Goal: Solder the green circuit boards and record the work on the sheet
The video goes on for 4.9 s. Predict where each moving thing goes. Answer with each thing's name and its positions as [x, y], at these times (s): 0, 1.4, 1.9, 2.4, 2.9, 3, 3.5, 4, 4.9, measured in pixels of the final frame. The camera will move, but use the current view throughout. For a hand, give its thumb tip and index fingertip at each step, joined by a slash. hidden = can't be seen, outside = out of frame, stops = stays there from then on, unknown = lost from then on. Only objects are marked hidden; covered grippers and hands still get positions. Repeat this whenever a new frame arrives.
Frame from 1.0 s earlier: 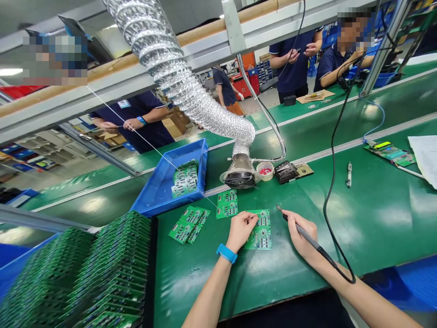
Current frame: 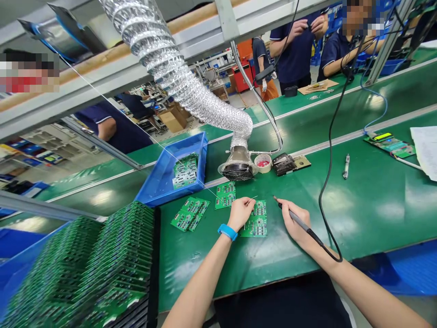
soldering iron: [298, 220] hidden [295, 219] [288, 219] [291, 219] [292, 220] [290, 223] [288, 227] [299, 224]
solder wire: [154, 139] [163, 140] [150, 141] [150, 140] [154, 143] [154, 142] [155, 144] [156, 144] [150, 145]
left hand: [254, 200]/[255, 207] [258, 206]/[257, 207] [249, 210]/[249, 215] [248, 213]/[248, 218] [248, 214]/[247, 219] [250, 215]/[249, 220] [249, 218]/[248, 221] [249, 216]/[249, 221] [252, 226]/[250, 232]

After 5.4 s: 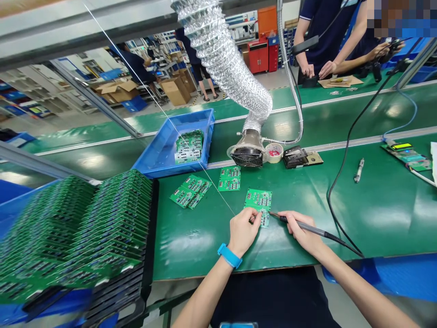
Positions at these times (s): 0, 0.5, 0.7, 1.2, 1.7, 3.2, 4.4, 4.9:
soldering iron: [305, 226] [304, 225] [304, 226] [304, 226] [306, 226] [293, 238] [291, 233] [291, 234]
solder wire: [164, 112] [165, 111] [166, 111] [166, 112] [165, 113] [169, 122] [154, 107] [156, 103]
green circuit board: [259, 206] [259, 206] [259, 206] [258, 206] [258, 207] [255, 199] stops
left hand: [260, 214]/[258, 219] [260, 213]/[257, 219] [261, 213]/[258, 219] [262, 215]/[259, 220] [260, 224]/[259, 221] [251, 208]/[252, 211] [251, 210]/[253, 212] [255, 213]/[255, 215]
right hand: [288, 213]/[278, 216] [288, 213]/[278, 216] [288, 213]/[278, 216] [288, 213]/[278, 217] [290, 213]/[279, 216] [278, 220]/[268, 214] stops

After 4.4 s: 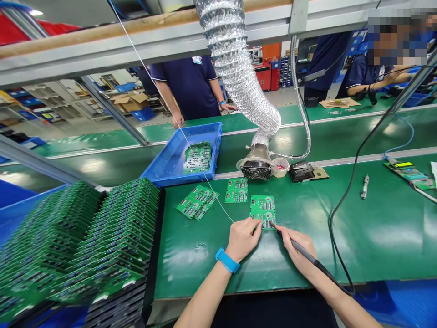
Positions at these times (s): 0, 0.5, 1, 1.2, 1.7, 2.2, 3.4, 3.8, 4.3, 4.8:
soldering iron: [302, 250] [302, 251] [304, 251] [303, 253] [305, 252] [302, 248] [302, 203] [303, 210] stops
solder wire: [176, 122] [178, 118] [178, 123] [179, 123] [179, 124] [181, 120] [174, 127] [192, 133] [183, 129] [128, 150]
green circuit board: [263, 211] [262, 211] [263, 211] [263, 212] [263, 212] [263, 211] [266, 214] [266, 216] [239, 191] [240, 191]
left hand: [260, 224]/[262, 226] [263, 227]/[263, 229] [260, 225]/[262, 228] [261, 227]/[263, 231] [261, 223]/[265, 222] [261, 223]/[264, 225] [254, 213]/[260, 208] [266, 239]/[267, 200] [236, 208]/[239, 178] [204, 205]/[190, 196]
right hand: [284, 233]/[274, 229] [285, 234]/[276, 230] [288, 234]/[278, 231] [287, 235]/[276, 233] [288, 234]/[278, 231] [286, 231]/[277, 227] [291, 192]/[287, 183] [292, 200]/[288, 192] stops

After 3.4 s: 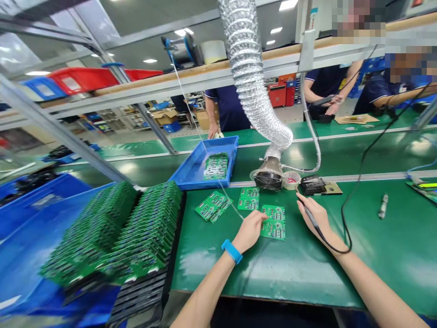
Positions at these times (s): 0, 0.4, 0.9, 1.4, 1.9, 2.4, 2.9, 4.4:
soldering iron: [311, 216] [311, 223] [311, 223] [310, 225] [309, 227] [325, 240] [320, 249] [321, 249]
solder wire: [202, 141] [214, 146] [207, 143] [165, 158] [189, 170] [209, 139] [217, 131] [202, 147]
green circuit board: [274, 221] [275, 224] [251, 199] stops
green circuit board: [212, 205] [212, 205] [212, 205] [216, 204] [240, 214] [276, 237] [278, 239] [273, 233]
left hand: [263, 221]/[269, 217] [273, 248]/[276, 210] [246, 215]/[251, 187] [217, 210]/[206, 201] [242, 221]/[229, 209] [266, 225]/[267, 221] [281, 225]/[281, 229] [265, 212]/[259, 218]
right hand: [299, 204]/[296, 195] [300, 212]/[297, 204] [299, 210]/[295, 203] [301, 210]/[295, 205] [301, 212]/[296, 206] [311, 226]/[301, 223] [305, 234]/[297, 232] [303, 233]/[295, 233]

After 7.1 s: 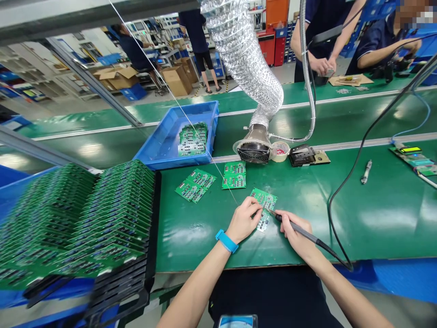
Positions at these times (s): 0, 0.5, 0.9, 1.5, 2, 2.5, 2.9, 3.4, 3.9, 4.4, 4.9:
soldering iron: [300, 230] [300, 231] [303, 231] [298, 233] [306, 236] [304, 241] [303, 241] [304, 239] [304, 241] [303, 243] [305, 238]
solder wire: [179, 105] [165, 109] [173, 117] [177, 116] [179, 115] [183, 118] [182, 116] stops
left hand: [261, 210]/[264, 210] [244, 202]/[243, 203] [256, 215]/[255, 218] [254, 213]/[257, 212] [255, 217]/[258, 217] [257, 220]/[260, 222] [259, 220]/[262, 222] [259, 219]/[261, 221] [260, 221]/[262, 224] [257, 224]/[260, 219] [265, 224]/[263, 215]
right hand: [284, 215]/[275, 213] [284, 215]/[275, 214] [287, 217]/[278, 215] [282, 217]/[273, 215] [290, 219]/[280, 217] [289, 226]/[279, 224] [288, 226]/[278, 224] [288, 225]/[280, 223] [288, 226]/[278, 226] [288, 228]/[278, 227] [293, 226]/[284, 221]

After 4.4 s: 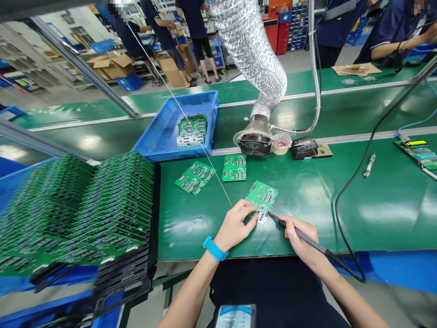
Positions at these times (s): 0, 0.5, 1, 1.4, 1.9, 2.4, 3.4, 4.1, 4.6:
solder wire: [179, 106] [179, 103] [181, 102] [182, 106] [183, 107] [187, 106] [175, 113] [181, 114] [178, 115]
left hand: [257, 216]/[260, 211] [266, 216]/[263, 208] [257, 209]/[259, 212] [258, 208]/[260, 211] [258, 208]/[262, 208] [261, 211]/[265, 211] [253, 209]/[250, 212] [259, 213]/[259, 216] [255, 209]/[255, 211]
right hand: [289, 220]/[278, 219] [294, 218]/[285, 213] [287, 221]/[278, 217] [282, 220]/[274, 215] [283, 220]/[274, 214] [283, 221]/[274, 216] [283, 220]/[275, 216] [284, 222]/[274, 220] [284, 222]/[274, 221]

